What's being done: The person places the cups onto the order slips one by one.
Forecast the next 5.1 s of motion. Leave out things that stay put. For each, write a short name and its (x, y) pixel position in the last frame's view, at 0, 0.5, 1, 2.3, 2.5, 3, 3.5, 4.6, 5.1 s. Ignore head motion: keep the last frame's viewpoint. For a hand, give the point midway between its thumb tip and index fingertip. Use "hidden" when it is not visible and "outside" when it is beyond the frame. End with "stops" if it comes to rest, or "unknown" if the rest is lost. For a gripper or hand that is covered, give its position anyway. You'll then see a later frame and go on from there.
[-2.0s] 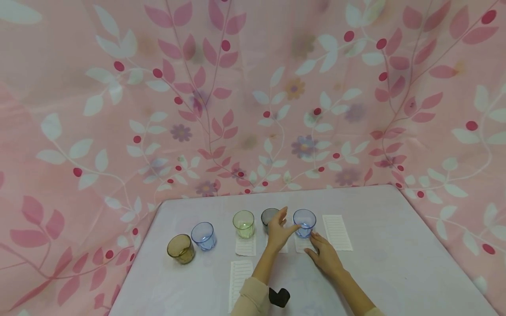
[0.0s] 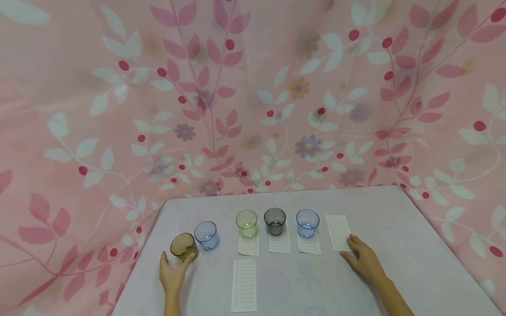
amber glass cup: (184, 247) (184, 247) (183, 247) (183, 247) (184, 247) (180, 243) (181, 241) (186, 229) (195, 222)
left hand: (173, 255) (181, 252) (179, 250) (179, 249) (180, 249) (177, 246) (178, 244) (184, 232) (192, 224)

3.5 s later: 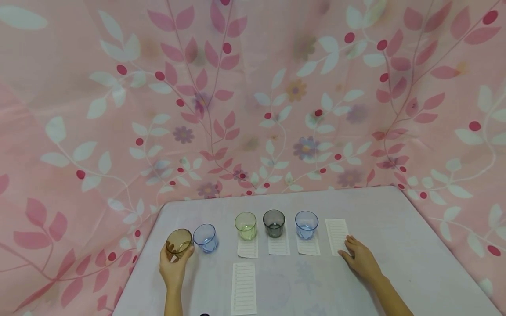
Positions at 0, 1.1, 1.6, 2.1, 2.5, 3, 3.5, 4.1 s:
amber glass cup: (179, 243) (185, 231) (193, 224) (206, 219) (214, 215) (224, 213) (234, 211) (250, 210)
left hand: (177, 247) (183, 234) (191, 227) (203, 221) (212, 217) (222, 216) (232, 213) (247, 212)

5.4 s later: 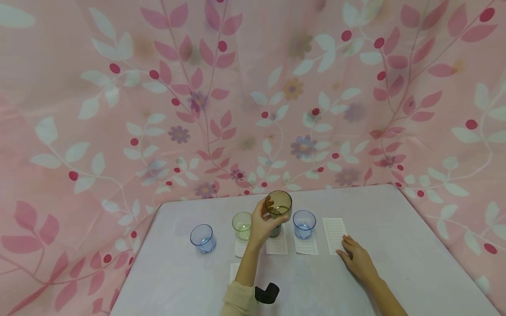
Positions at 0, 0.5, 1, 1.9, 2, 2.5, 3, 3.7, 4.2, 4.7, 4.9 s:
amber glass cup: (278, 205) (290, 204) (301, 205) (320, 205) (322, 206) (333, 210) (340, 215) (339, 222) stops
left hand: (277, 207) (289, 207) (300, 206) (320, 207) (323, 207) (334, 211) (341, 216) (337, 225) (336, 224) (326, 220) (309, 224)

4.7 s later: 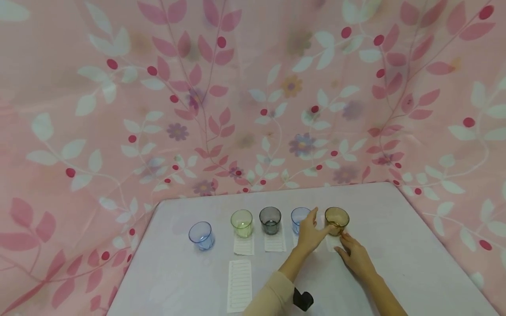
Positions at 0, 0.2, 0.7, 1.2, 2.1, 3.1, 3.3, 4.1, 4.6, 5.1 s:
blue glass cup: (202, 235) (202, 235) (202, 235) (202, 235) (201, 236) (203, 245) (206, 253) (210, 261) (212, 263) (220, 264)
left hand: (324, 217) (307, 222) (233, 229) (193, 231) (195, 238) (198, 248) (201, 256) (205, 264) (208, 267) (215, 268)
right hand: (339, 244) (339, 244) (340, 249) (300, 264) (257, 291) (239, 295) stops

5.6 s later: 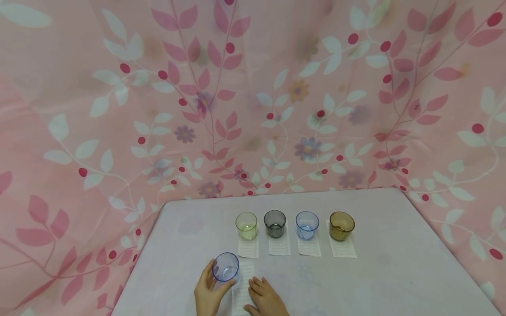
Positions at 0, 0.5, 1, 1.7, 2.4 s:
blue glass cup: (225, 268) (229, 269) (233, 272) (236, 274) (236, 274)
left hand: (221, 271) (224, 274) (228, 275) (231, 277) (233, 282)

